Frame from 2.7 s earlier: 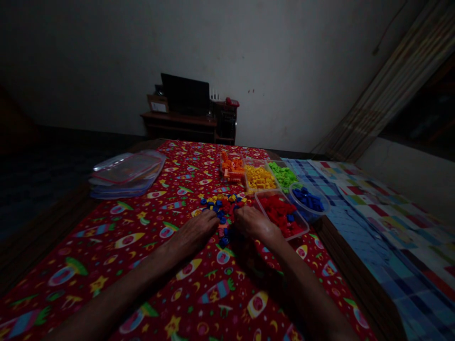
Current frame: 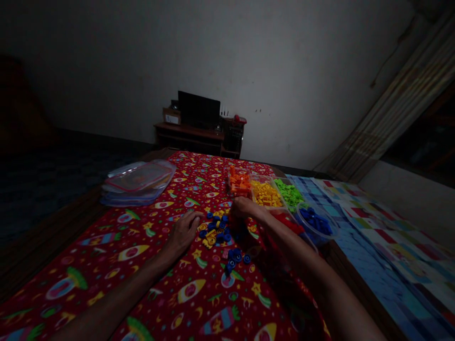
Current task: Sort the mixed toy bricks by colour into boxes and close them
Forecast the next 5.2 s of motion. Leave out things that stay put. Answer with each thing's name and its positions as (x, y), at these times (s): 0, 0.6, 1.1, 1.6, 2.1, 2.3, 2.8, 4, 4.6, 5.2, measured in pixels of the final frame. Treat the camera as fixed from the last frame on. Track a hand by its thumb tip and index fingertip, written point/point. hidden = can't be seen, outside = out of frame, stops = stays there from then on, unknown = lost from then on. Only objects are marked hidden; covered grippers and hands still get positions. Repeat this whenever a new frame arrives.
orange toy brick: (232, 217) (239, 183) hidden hidden hidden hidden hidden hidden hidden hidden
bunch of red toy bricks: (235, 224) (235, 224) hidden hidden hidden hidden (231, 224) hidden (290, 220) hidden
left hand: (199, 218)/(204, 220) (200, 219)/(205, 222) (201, 220)/(205, 223) (200, 220)/(205, 223) (200, 220)/(205, 223) (201, 221)/(205, 223) (201, 221)/(206, 224) (202, 221)/(206, 224) (202, 221)/(206, 224) (233, 239)/(239, 237)
right hand: (234, 212)/(233, 215) (239, 188)/(238, 187) (229, 221)/(228, 225) (230, 224)/(228, 223) (226, 226)/(222, 228) (229, 225)/(227, 227) (236, 222)/(233, 224) (226, 225)/(224, 226) (289, 224)/(287, 229) (252, 237)/(249, 232)

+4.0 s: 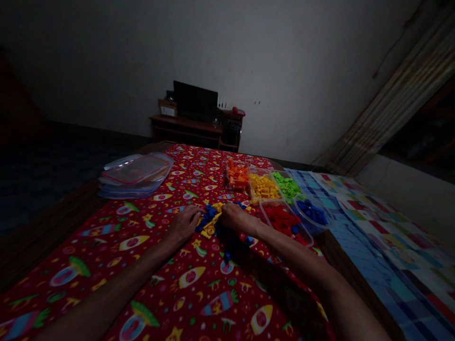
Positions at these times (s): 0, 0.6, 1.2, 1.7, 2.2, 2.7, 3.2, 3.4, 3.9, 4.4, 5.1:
bunch of red toy bricks: hidden hidden hidden hidden hidden (230, 212) (236, 203) (269, 200) hidden hidden hidden
left hand: (200, 213)/(205, 216) (201, 213)/(204, 216) (231, 229)/(236, 228) (228, 216)/(230, 212) (229, 217)/(225, 215) (233, 210)/(229, 216) (231, 199)/(232, 200) (233, 198)/(233, 200) (225, 237)/(226, 237) (224, 237)/(223, 239) (223, 219)/(217, 227)
right hand: (224, 217)/(222, 218) (286, 215)/(284, 220) (250, 228)/(246, 223) (243, 216)/(242, 216) (239, 219)/(239, 218) (232, 211)/(235, 202) (237, 207)/(236, 200) (267, 199)/(267, 196) (260, 203)/(255, 205) (244, 221)/(235, 213) (240, 212)/(237, 217)

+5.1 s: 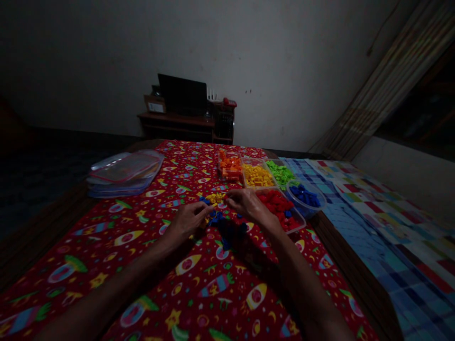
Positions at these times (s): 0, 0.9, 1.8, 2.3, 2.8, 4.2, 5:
blue toy brick: (288, 214) (288, 214) (288, 214) (273, 211) (255, 208) (302, 177) hidden
left hand: (214, 209)/(210, 217) (216, 222)/(219, 222) (211, 225)/(217, 224) (215, 225)/(218, 225) (217, 226)/(219, 223) (216, 224)/(221, 220) (211, 221)/(213, 225)
right hand: (230, 201)/(228, 206) (245, 225)/(242, 224) (237, 213)/(232, 212) unknown

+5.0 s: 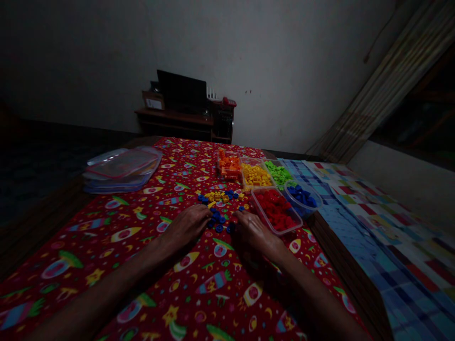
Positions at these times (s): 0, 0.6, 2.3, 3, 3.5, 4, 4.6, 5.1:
bunch of blue toy bricks: (218, 222) (220, 218) (233, 208) (239, 205) (248, 195) (303, 185) hidden hidden
left hand: (210, 219)/(211, 223) (210, 220)/(213, 222) (219, 211)/(222, 207) (226, 213)/(230, 201) (220, 203)/(220, 202) (213, 222)/(218, 220) (214, 217)/(221, 214) (214, 212)/(216, 215)
right hand: (244, 230)/(232, 216) (231, 237)/(222, 228) (231, 219)/(227, 213) (226, 201)/(224, 208) (235, 197)/(234, 195) (300, 183)/(299, 179) (257, 233)/(246, 223) (240, 221)/(235, 222)

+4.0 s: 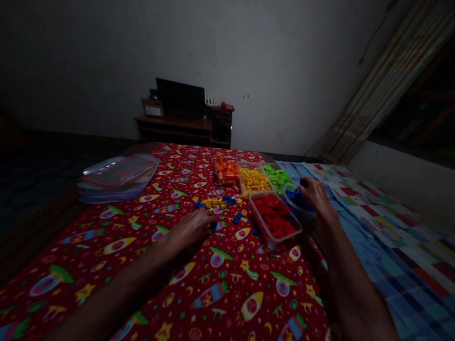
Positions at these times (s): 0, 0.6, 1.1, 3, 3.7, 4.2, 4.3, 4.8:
bunch of blue toy bricks: (237, 218) (237, 218) hidden (230, 205) (296, 189) hidden hidden hidden
left hand: (211, 229)/(216, 227) (212, 224)/(219, 221) (211, 220)/(213, 223) (217, 205)/(219, 193) (195, 195)/(199, 193) (196, 198)/(200, 196) (197, 202)/(200, 198) (195, 208)/(200, 201)
right hand: (299, 187)/(297, 183) (255, 240)/(244, 230) (238, 227)/(233, 229) (229, 200)/(231, 205) (296, 186)/(297, 185) unknown

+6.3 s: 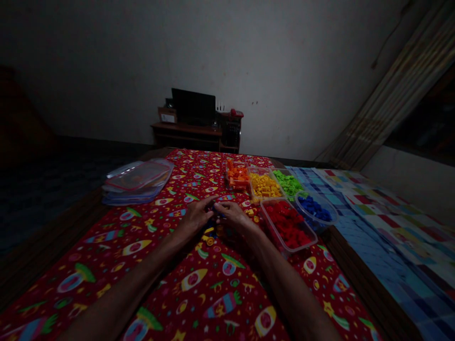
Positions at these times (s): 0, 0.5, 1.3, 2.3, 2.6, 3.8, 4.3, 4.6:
bunch of blue toy bricks: (214, 207) (266, 182) hidden hidden hidden hidden hidden hidden
bunch of blue toy bricks: hidden (209, 222) (211, 222) (212, 217) (217, 212) (218, 210) (291, 180) (314, 192)
left hand: (215, 211)/(218, 198) (208, 203)/(211, 196) (206, 222)/(214, 218) (213, 221)/(216, 219) (209, 216)/(212, 214) (219, 210)/(221, 195) (204, 221)/(209, 214) (206, 226)/(214, 223)
right hand: (212, 204)/(213, 211) (261, 186)/(258, 183) (256, 199)/(249, 199) (228, 210)/(222, 204) (220, 216)/(214, 211) (214, 199)/(219, 206) (284, 180)/(282, 179) (312, 191)/(310, 189)

